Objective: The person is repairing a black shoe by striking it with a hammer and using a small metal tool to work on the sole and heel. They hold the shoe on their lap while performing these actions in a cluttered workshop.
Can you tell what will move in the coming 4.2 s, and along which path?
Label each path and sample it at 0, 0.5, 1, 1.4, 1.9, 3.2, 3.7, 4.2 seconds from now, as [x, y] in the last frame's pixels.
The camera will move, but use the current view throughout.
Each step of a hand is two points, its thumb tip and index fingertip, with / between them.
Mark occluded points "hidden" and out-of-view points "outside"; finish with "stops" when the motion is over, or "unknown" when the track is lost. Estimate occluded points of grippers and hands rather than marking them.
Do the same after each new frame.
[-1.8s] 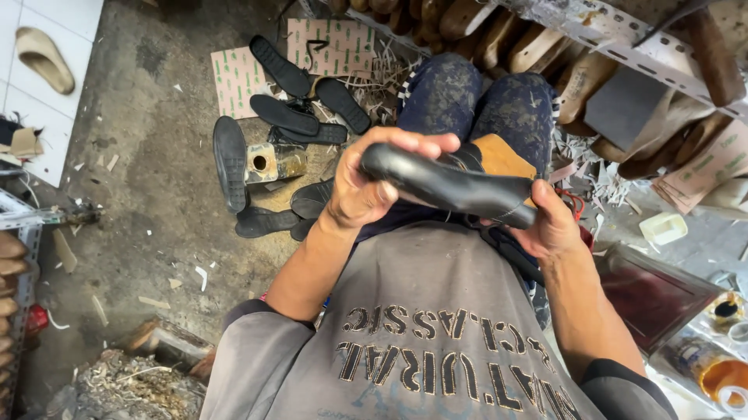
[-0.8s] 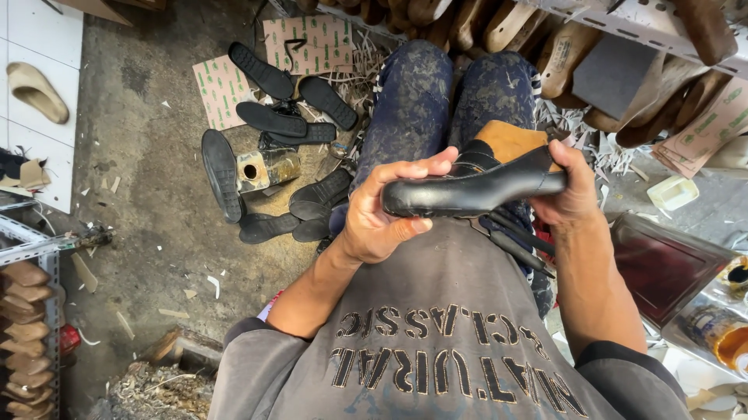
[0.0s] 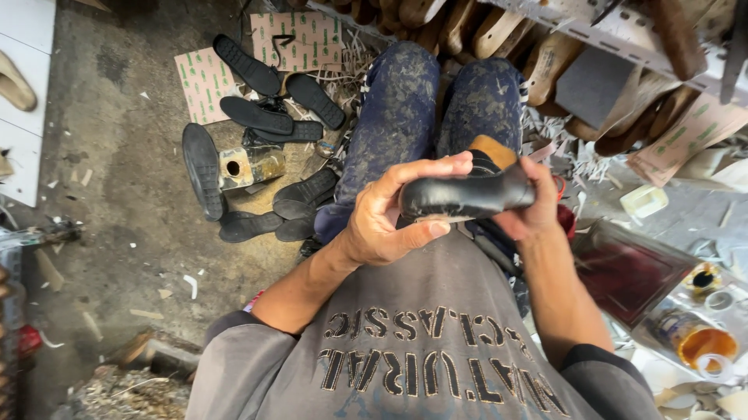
black leather shoe on a last: [467, 190] [453, 175] [484, 125] [487, 127] [498, 116] [495, 124] [494, 111] [502, 125]
wooden-handled cobbler's hammer: [673, 30] [673, 30] outside outside [583, 67] [607, 49] [586, 61] [585, 85]
left hand: [452, 229]/[448, 165] [431, 169]/[434, 86] [499, 137]/[490, 79] [504, 143]/[491, 85] [519, 127]/[498, 77] [512, 135]/[495, 85] [515, 132]/[498, 82] [521, 135]/[500, 82]
right hand: [526, 160]/[502, 167] [518, 185]/[471, 194] [651, 10]/outside [582, 127]/[571, 130] [512, 170]/[522, 170] [521, 162]/[534, 160] [516, 160]/[534, 160] [511, 170]/[522, 170]

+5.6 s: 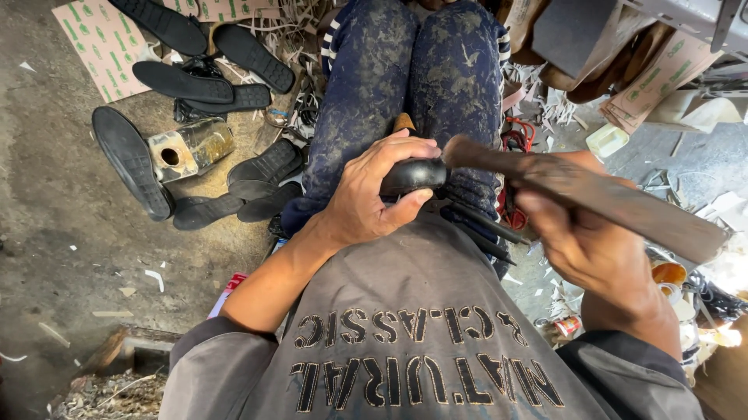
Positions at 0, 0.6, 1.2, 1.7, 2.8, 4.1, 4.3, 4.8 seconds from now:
black leather shoe on a last: [411, 167] [398, 167] [373, 171] [362, 177] [459, 286] [374, 136] [438, 120] outside
wooden-handled cobbler's hammer: [569, 190] [538, 181] [514, 154] [466, 170] outside stops
left hand: [427, 188]/[428, 149] [419, 185]/[420, 145] [376, 204]/[377, 164] [354, 195]/[355, 162] [485, 324]/[506, 266] [333, 90]/[337, 67] [449, 185]/[385, 69] [430, 120]/[420, 61]
right hand: [526, 200]/[527, 172] [502, 195]/[502, 172] [493, 157]/[488, 198] [446, 177]/[439, 160] [527, 123]/[481, 99] [479, 186]/[453, 134] [476, 203]/[463, 134] outside

